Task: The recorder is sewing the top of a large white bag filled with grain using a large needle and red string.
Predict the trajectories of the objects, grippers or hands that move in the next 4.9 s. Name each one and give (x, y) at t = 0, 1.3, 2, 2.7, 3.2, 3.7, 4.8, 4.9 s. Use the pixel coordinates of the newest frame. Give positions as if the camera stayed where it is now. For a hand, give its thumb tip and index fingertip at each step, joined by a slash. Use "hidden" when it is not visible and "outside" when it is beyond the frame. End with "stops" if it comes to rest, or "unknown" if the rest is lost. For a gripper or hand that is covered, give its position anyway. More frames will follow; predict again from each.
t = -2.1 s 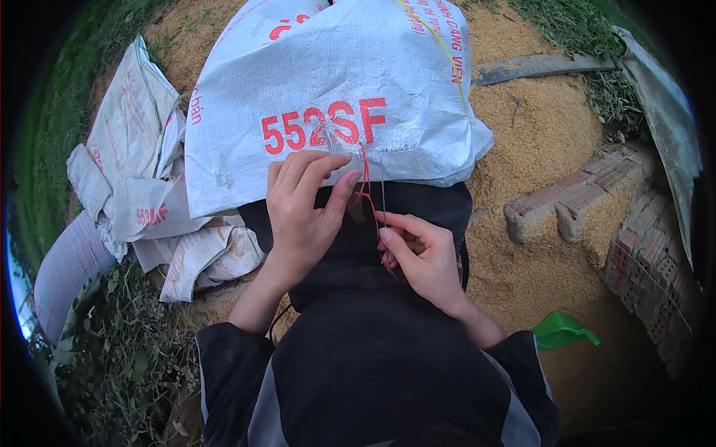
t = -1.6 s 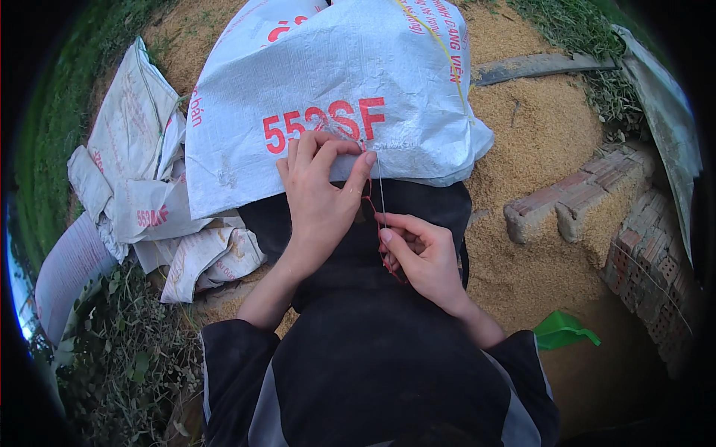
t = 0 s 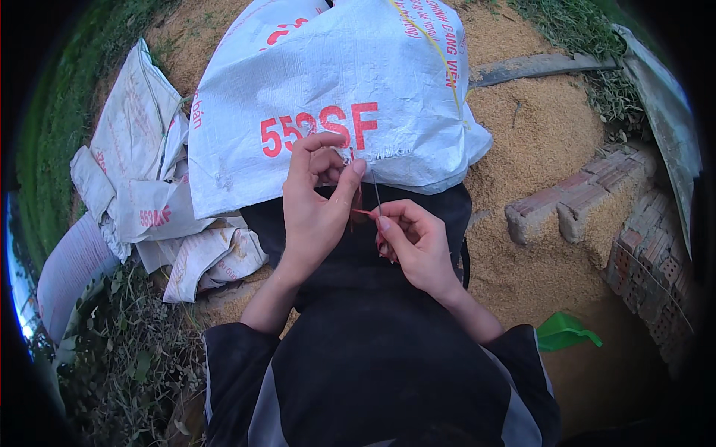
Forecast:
large metal needle: (379, 208) (375, 147) (375, 124) (370, 71) (397, 21) (405, 34) (398, 38) (399, 38)
red string: (365, 211) (367, 213) (374, 194) (376, 162) (386, 127) (383, 118) (379, 123) (380, 123)
left hand: (359, 163)/(343, 143) (362, 167)/(366, 152) (363, 165)/(372, 143) (357, 159)/(359, 146) (372, 181)/(360, 155) (359, 175)/(355, 168) (353, 191)/(342, 172) (355, 185)/(354, 184)
right hand: (380, 221)/(372, 217) (376, 196)/(367, 196) (364, 88)/(377, 98) (370, 24)/(376, 40) outside outside/(400, 12) stops

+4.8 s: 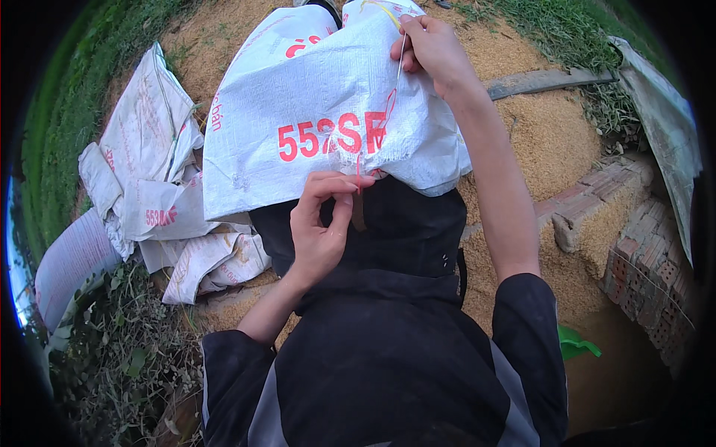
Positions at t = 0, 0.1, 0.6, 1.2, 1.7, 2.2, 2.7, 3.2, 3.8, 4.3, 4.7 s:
large metal needle: (401, 56) (402, 56) (401, 55) (424, 19) (425, 34) (421, 51) (469, 22) (461, 167) (388, 214) (365, 219) (371, 214)
red string: (380, 134) (381, 134) (381, 136) (381, 137) (379, 126) (383, 98) (408, 86) (408, 202) (367, 217) (353, 213) (357, 212)
left hand: (355, 196)/(345, 178) (356, 191)/(355, 189) (356, 191)/(358, 193) (349, 230)/(362, 221) (368, 111)/(354, 93) (364, 93)/(359, 99) (387, 168)/(380, 138) (384, 174)/(377, 151) (377, 168)/(375, 153) (367, 166)/(371, 154) (369, 164)/(364, 154)
right hand: (404, 18)/(399, 34) (403, 18)/(398, 34) (402, 19)/(397, 36) outside outside (437, 29)/(424, 37) (490, 5)/(477, 7) (479, 149)/(464, 137) (398, 200)/(382, 204) (378, 200)/(361, 208) (377, 203)/(360, 209)

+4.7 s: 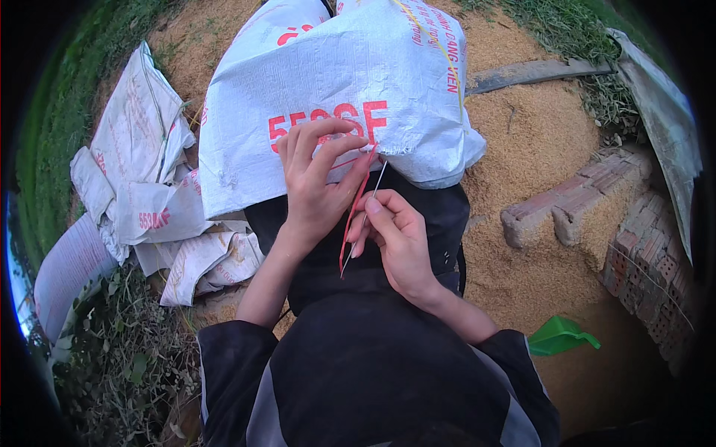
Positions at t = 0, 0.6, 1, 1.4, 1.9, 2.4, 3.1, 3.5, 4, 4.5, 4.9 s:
large metal needle: (367, 212) (403, 208) (399, 215) (396, 218) (390, 216) (388, 200) (391, 178) (389, 172) (385, 152) (363, 97) (349, 80)
red string: (352, 210) (392, 200) (389, 206) (390, 211) (383, 203) (374, 195) (373, 185) (373, 183) (374, 179) (365, 156) (359, 140)
left hand: (364, 159)/(358, 150) (372, 171)/(370, 148) (367, 165)/(358, 143) (365, 166)/(356, 145) (368, 176)/(361, 156) (367, 178)/(363, 160) (364, 134)/(383, 107) (368, 137)/(377, 121) (383, 127)/(377, 121) (353, 62)/(355, 76) (327, 34)/(332, 46)
right hand: (373, 200)/(356, 207) (403, 202)/(388, 204) (401, 209)/(385, 213) (396, 204)/(381, 211) (389, 193)/(378, 198) (387, 187)/(376, 191) (391, 175)/(380, 173) (389, 171)/(381, 173) (386, 166)/(383, 150) (423, 165)/(410, 176) (416, 167)/(401, 177)

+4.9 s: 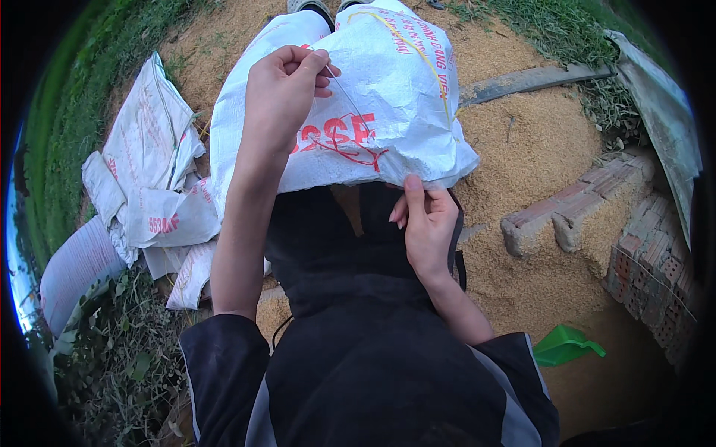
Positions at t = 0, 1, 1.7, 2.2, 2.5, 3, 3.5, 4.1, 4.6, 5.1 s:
large metal needle: (346, 94) (309, 124) (284, 93) (329, 76) (327, 65) (333, 89) (351, 112) (315, 114) (321, 118) (305, 82)
red string: (356, 151) (358, 164) (360, 127) (378, 125) (376, 121) (380, 124) (388, 144) (362, 164) (362, 172) (353, 158)
left hand: (325, 52)/(330, 62) (364, 141)/(353, 131) (338, 77)/(323, 72) (386, 79)/(378, 66) (379, 68)/(372, 62) (379, 72)/(367, 65) (391, 127)/(382, 121) (272, 61)/(306, 38) (270, 51)/(309, 18) (275, 46)/(322, 8)
right hand: (411, 176)/(397, 185) (410, 188)/(397, 192) (408, 188)/(392, 193) (333, 183)/(337, 177) (342, 188)/(343, 185) (465, 170)/(454, 168) (472, 156)/(482, 138) (388, 164)/(389, 160) (378, 181)/(381, 177) (375, 179)/(378, 182)

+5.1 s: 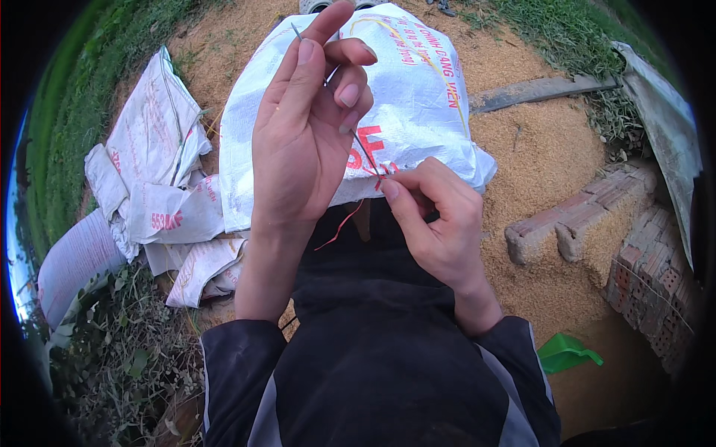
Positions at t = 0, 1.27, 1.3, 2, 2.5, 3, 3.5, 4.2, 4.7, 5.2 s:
large metal needle: (327, 85) (442, 179) (439, 182) (422, 220) (393, 226) (403, 226) (401, 225) (406, 218) (410, 219) (404, 226)
red string: (371, 164) (398, 189) (398, 190) (378, 231) (385, 190) (381, 221) (382, 222) hidden hidden hidden
left hand: (299, 46)/(347, 11) (384, 234)/(387, 230) (384, 242)/(387, 238) (374, 216)/(396, 200) (380, 196)/(383, 179) (386, 175)/(386, 165) (383, 177)/(383, 168) (383, 171)/(381, 159) (383, 183)/(388, 170) (381, 192)/(383, 184)
right hand: (390, 185)/(393, 188) (417, 199)/(409, 202) (419, 203)/(411, 206) (411, 227)/(398, 223) (388, 234)/(375, 235) (401, 232)/(392, 233) (398, 229)/(387, 232) (402, 230)/(396, 225) (412, 229)/(410, 220) (405, 235)/(399, 228)

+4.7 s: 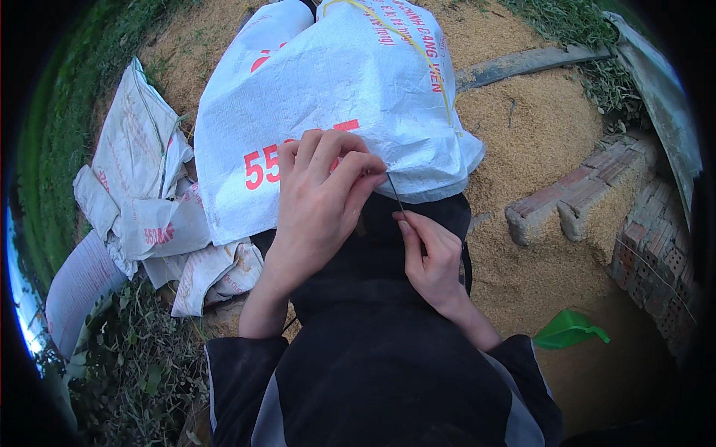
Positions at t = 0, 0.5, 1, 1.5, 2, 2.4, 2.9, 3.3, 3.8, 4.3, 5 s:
large metal needle: (403, 212) (397, 221) (396, 215) (390, 208) (392, 204) (384, 172) (385, 190) (387, 183) (384, 191) (387, 184) (377, 181)
red string: hidden hidden (359, 220) (367, 215) (368, 212) (365, 206) (389, 203) (388, 225) (354, 189) (350, 181) (353, 179)
left hand: (371, 178)/(374, 166) (369, 189)/(370, 181) (368, 178)/(372, 160) (366, 172)/(369, 157) (365, 169)/(369, 158) (364, 173)/(362, 151) (346, 228)/(371, 211) (365, 225)/(381, 213) (363, 246)/(369, 234) (367, 246)/(361, 238) (376, 246)/(366, 239)
right hand: (406, 223)/(403, 214) (399, 231)/(392, 224) (395, 226)/(388, 220) (391, 222)/(384, 218) (391, 216)/(384, 213) (385, 195)/(376, 182) (392, 205)/(376, 190) (411, 202)/(405, 203) (388, 216)/(374, 219) (394, 208)/(376, 209) (391, 203)/(366, 208)

